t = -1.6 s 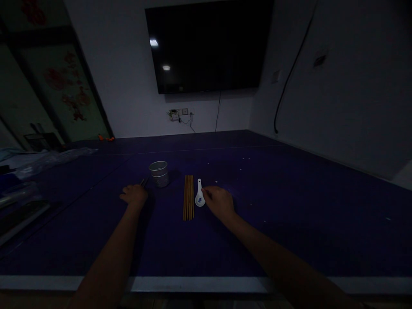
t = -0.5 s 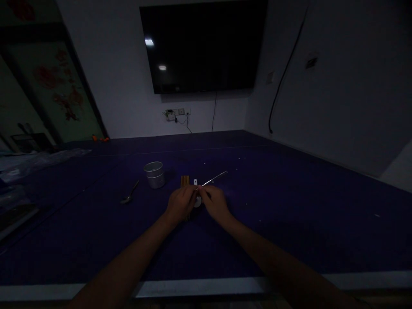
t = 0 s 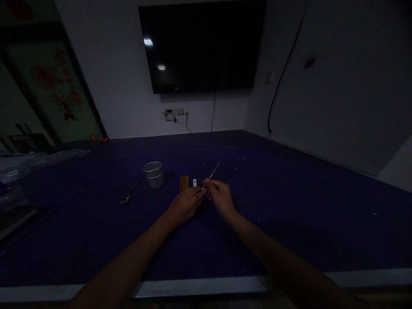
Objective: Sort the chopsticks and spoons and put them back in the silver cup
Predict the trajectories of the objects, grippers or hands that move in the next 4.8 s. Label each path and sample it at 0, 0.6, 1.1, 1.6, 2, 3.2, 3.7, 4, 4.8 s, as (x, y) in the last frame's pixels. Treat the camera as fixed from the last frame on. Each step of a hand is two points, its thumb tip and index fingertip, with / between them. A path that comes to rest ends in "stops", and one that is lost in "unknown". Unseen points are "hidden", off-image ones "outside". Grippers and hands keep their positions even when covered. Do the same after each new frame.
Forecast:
metal spoon: (210, 177) (209, 186) (206, 190) (205, 191) (204, 191) (205, 195) stops
metal spoon: (129, 194) (129, 194) (129, 194) (129, 194) (129, 194) hidden (147, 166) (202, 180) (218, 191)
bunch of wooden chopsticks: (184, 185) (184, 185) (184, 185) (184, 185) (184, 185) (184, 185) (184, 185) (184, 185) (185, 197)
left hand: (199, 201)/(208, 190) (202, 210)/(194, 202) (201, 210)/(195, 205) (199, 207)/(194, 205) (199, 207)/(194, 206) unknown
right hand: (205, 179)/(202, 187) (207, 187)/(206, 188) (205, 191)/(203, 187) (204, 192)/(203, 190) (205, 191)/(202, 193) (206, 189)/(201, 191) (203, 185)/(198, 185) (198, 185)/(194, 188) (216, 182)/(212, 187)

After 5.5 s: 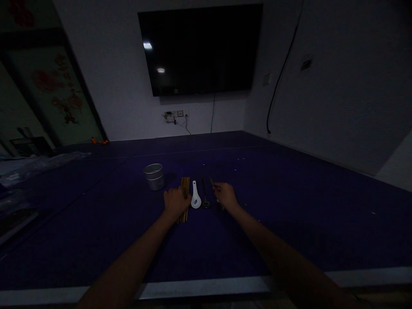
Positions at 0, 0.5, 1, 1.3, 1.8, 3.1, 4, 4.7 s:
white ceramic spoon: (196, 197) (196, 197) (196, 197) (196, 197) (196, 196) (187, 197) (187, 196) (187, 188)
metal spoon: (205, 197) (205, 197) (205, 197) (205, 197) (205, 197) (196, 193) stops
metal spoon: (215, 191) (213, 191) (213, 191) (212, 192) (211, 191) (208, 188) (210, 192) (206, 192)
bunch of wooden chopsticks: (184, 198) (180, 199) (178, 199) (178, 199) (178, 190) stops
left hand: (189, 195)/(182, 194) (185, 195)/(177, 194) (183, 195)/(175, 193) (189, 193)/(183, 190) (205, 210)/(205, 198) (193, 209)/(197, 198) (198, 212)/(199, 203) (200, 209)/(203, 201)
right hand: (214, 188)/(210, 187) (214, 193)/(212, 193) (218, 197)/(213, 196) (216, 197)/(211, 196) (211, 195)/(206, 191) (196, 200)/(194, 198) (213, 198)/(213, 200) (207, 197)/(207, 200)

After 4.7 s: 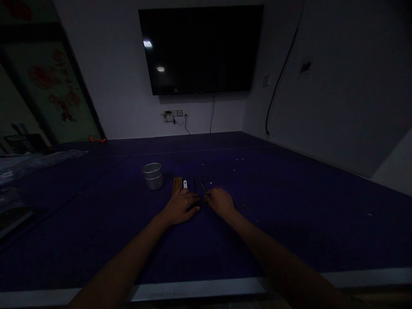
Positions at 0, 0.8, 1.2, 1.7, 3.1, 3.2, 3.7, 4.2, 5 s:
silver cup: (153, 176) (153, 176) (153, 176) (154, 174) (205, 177) (216, 172) (224, 175) stops
left hand: (199, 209)/(202, 202) (198, 208)/(200, 201) (197, 203)/(198, 199) (161, 177)/(155, 167) (191, 195)/(199, 186) (189, 192)/(195, 181) (174, 184)/(174, 185) (170, 182)/(171, 190) (173, 191)/(171, 195)
right hand: (206, 197)/(206, 200) (206, 196)/(204, 198) (207, 193)/(205, 196) (206, 191)/(204, 195) (205, 186)/(216, 160) (211, 180)/(228, 159) (217, 178)/(235, 163) (217, 177)/(236, 162) (197, 199)/(193, 201)

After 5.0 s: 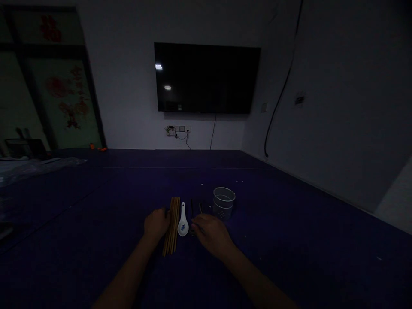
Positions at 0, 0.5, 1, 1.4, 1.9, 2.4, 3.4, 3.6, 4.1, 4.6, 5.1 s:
pair of wooden chopsticks: hidden hidden hidden (167, 223) (167, 224) (166, 221) (165, 222) (165, 222) (164, 223) (163, 222) (176, 200)
left hand: (169, 212)/(166, 216) (172, 213)/(171, 214) (173, 214)/(172, 217) (171, 214)/(172, 212) (173, 215)/(170, 218) (167, 215)/(167, 207) (168, 215)/(164, 218) (168, 216)/(165, 218) (168, 216)/(164, 219) (167, 216)/(164, 219) (177, 200)/(177, 209)
right hand: (194, 225)/(189, 226) (200, 219)/(196, 216) (199, 222)/(195, 218) (198, 224)/(194, 221) (198, 223)/(193, 221) (198, 224)/(193, 221) (197, 226)/(193, 222) (197, 227)/(193, 224) (197, 227)/(193, 225) (197, 229)/(193, 225) (196, 219)/(192, 217)

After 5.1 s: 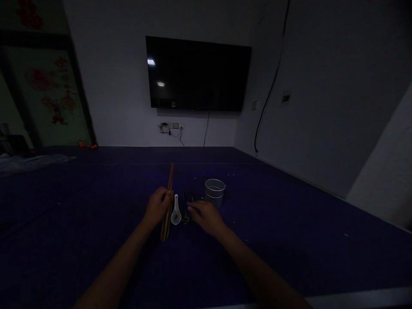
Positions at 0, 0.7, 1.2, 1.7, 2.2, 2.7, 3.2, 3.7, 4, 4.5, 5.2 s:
pair of wooden chopsticks: (169, 192) (193, 211) (200, 202) (205, 193) (236, 179) (229, 182) (227, 182) stops
left hand: (170, 192)/(170, 200) (196, 204)/(200, 212) (199, 209)/(198, 218) (194, 204)/(195, 210) (158, 194)/(162, 194) stops
right hand: (188, 209)/(184, 208) (191, 199)/(195, 210) (201, 191)/(197, 197) (203, 191)/(199, 196) (232, 179)/(228, 185) (223, 183)/(223, 191) (223, 182)/(222, 187) (222, 181)/(222, 185) (225, 181)/(221, 189) (209, 193)/(217, 187) (206, 198)/(211, 188)

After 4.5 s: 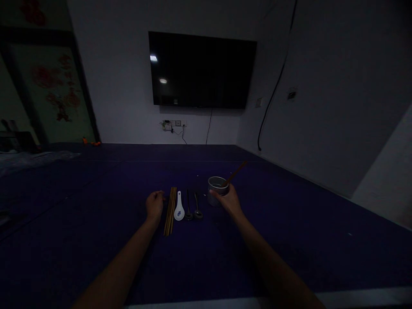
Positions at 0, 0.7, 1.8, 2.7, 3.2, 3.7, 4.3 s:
left hand: (162, 191)/(165, 194) (161, 192)/(165, 194) (169, 201)/(168, 201) (170, 202)/(169, 202) (170, 203)/(164, 205) stops
right hand: (211, 190)/(220, 184) (209, 196)/(214, 186) (225, 214)/(238, 216) (189, 217)/(183, 216) (189, 214)/(183, 211) stops

